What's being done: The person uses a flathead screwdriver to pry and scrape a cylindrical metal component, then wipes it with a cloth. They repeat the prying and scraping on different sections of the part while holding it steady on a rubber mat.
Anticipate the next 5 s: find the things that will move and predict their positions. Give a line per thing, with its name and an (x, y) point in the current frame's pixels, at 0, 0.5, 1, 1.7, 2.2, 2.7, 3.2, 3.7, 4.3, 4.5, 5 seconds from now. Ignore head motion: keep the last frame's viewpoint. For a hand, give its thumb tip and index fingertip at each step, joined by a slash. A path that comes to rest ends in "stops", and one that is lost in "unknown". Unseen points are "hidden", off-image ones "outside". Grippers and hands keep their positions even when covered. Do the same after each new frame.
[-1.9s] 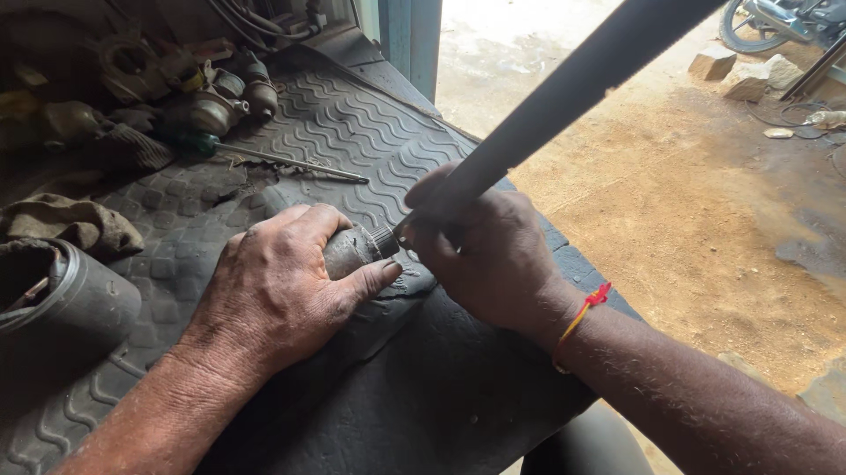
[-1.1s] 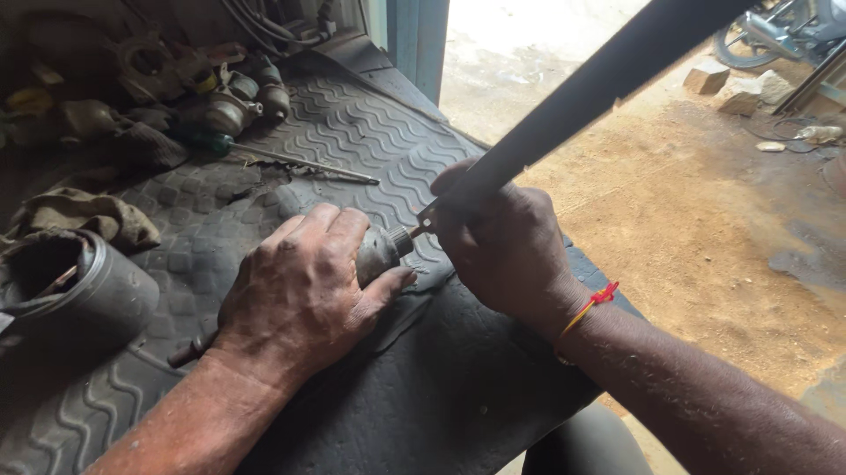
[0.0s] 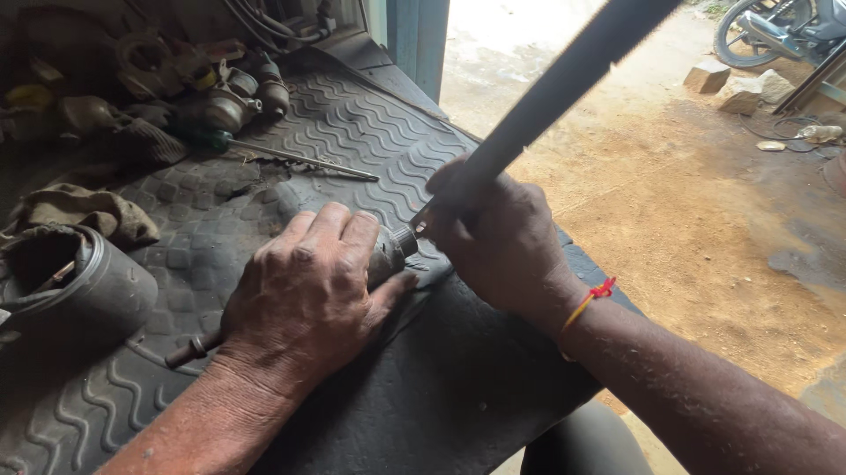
cylindrical metal motor armature: (382, 256) (385, 259) (366, 248) (360, 246) (363, 242) (362, 240) (355, 235) (360, 246) (364, 259) (370, 263) (382, 269)
long dark hacksaw blade: (535, 111) (582, 103) (573, 101) (537, 110) (533, 110) (583, 109) (591, 102) (602, 99) (574, 107) (537, 113) (551, 112)
left hand: (411, 282)/(364, 239) (412, 282)/(368, 237) (404, 267)/(356, 244) (397, 246)/(361, 224) (396, 243)/(362, 234) (395, 236)/(365, 227) (390, 229)/(360, 233) (401, 273)/(348, 215) (399, 276)/(357, 244) (404, 284)/(361, 240) (409, 296)/(367, 244)

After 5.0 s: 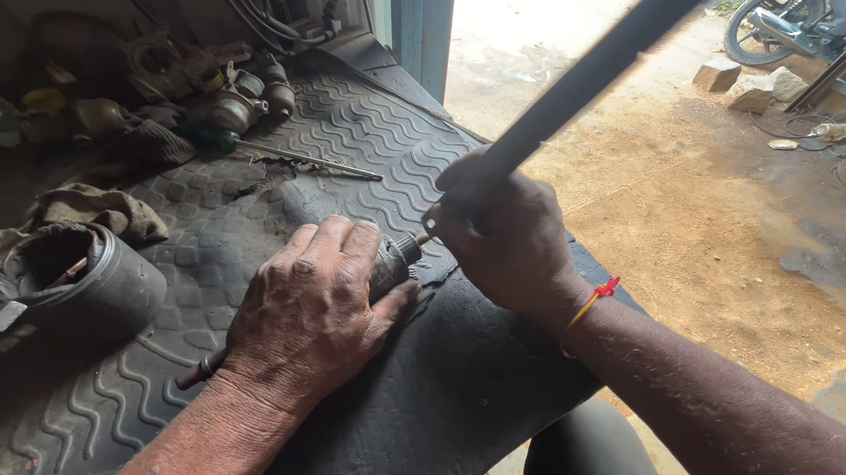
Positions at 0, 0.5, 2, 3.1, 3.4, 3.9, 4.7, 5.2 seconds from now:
cylindrical metal motor armature: (385, 267) (391, 269) (377, 256) (364, 249) (363, 247) (374, 253) (373, 255) (360, 250)
long dark hacksaw blade: (553, 111) (520, 113) (623, 102) (650, 148) (638, 144) (641, 122) (639, 130) (639, 144)
left hand: (412, 293)/(371, 242) (412, 294)/(371, 245) (411, 281)/(358, 242) (409, 274)/(353, 249) (404, 254)/(349, 247) (400, 282)/(357, 230) (408, 277)/(361, 224) (399, 261)/(357, 234)
right hand: (438, 209)/(440, 193) (444, 206)/(445, 183) (431, 215)/(439, 202) (461, 186)/(462, 179) (436, 211)/(440, 201) (428, 219)/(435, 210) (429, 219)/(430, 209) (437, 204)/(442, 196)

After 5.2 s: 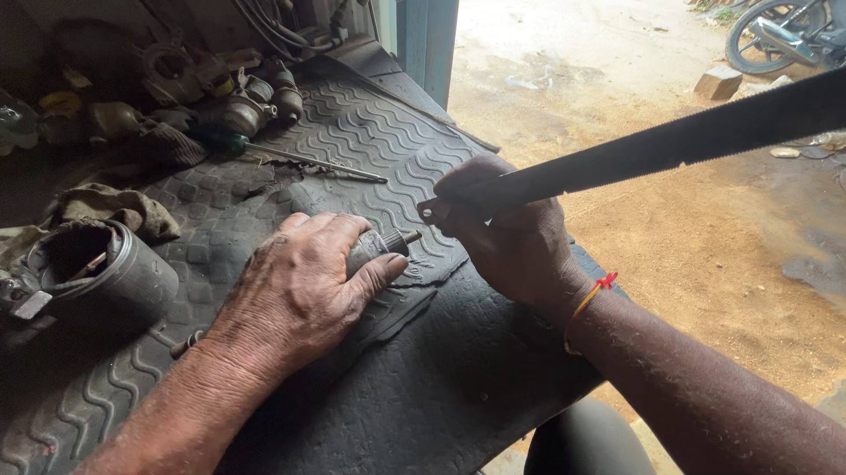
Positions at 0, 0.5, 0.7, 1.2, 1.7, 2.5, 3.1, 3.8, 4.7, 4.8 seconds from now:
long dark hacksaw blade: (637, 150) (625, 153) (636, 168) (636, 142) (630, 157) (631, 121) (632, 109) (625, 161) (627, 171) (632, 142)
left hand: (403, 262)/(363, 236) (399, 281)/(359, 234) (399, 281)/(357, 238) (396, 280)/(351, 241) (398, 269)/(357, 217) (401, 249)/(359, 242) (387, 238)/(348, 226) (399, 276)/(353, 252) (397, 270)/(355, 243) (398, 270)/(355, 245)
right hand: (441, 207)/(446, 199) (426, 225)/(432, 214) (427, 225)/(432, 213) (428, 226)/(433, 212) (430, 214)/(433, 201) (440, 214)/(441, 204) (436, 225)/(435, 218) (427, 222)/(429, 211) (428, 230)/(425, 217) (432, 220)/(430, 206)

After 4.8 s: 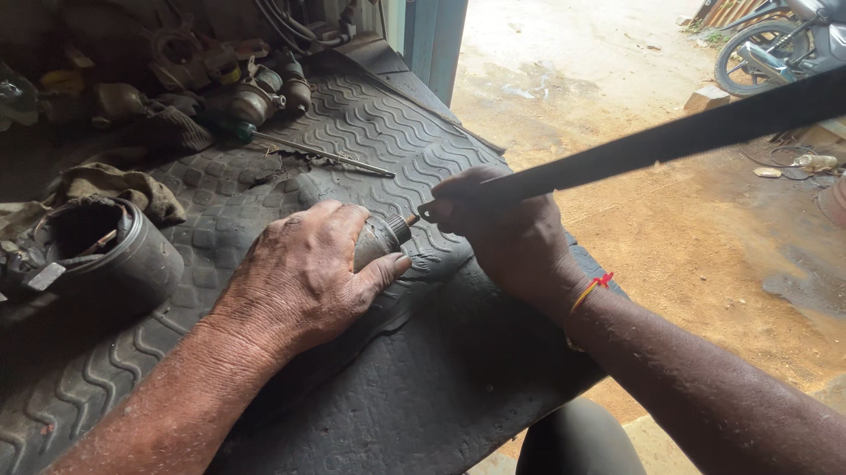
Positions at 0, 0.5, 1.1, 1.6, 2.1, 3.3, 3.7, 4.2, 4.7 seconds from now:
cylindrical metal motor armature: (373, 243) (377, 246) (369, 250) (368, 254) (367, 255) (377, 258) (377, 260) (379, 259) (368, 263)
long dark hacksaw blade: (637, 149) (610, 129) (577, 109) (539, 115) (539, 119) (527, 129) (522, 127) (515, 129) (529, 127)
left hand: (403, 264)/(360, 238) (403, 271)/(356, 239) (397, 273)/(357, 223) (392, 281)/(356, 231) stops
right hand: (437, 217)/(435, 203) (445, 200)/(439, 198) (443, 177)/(434, 186) (429, 188)/(422, 196) stops

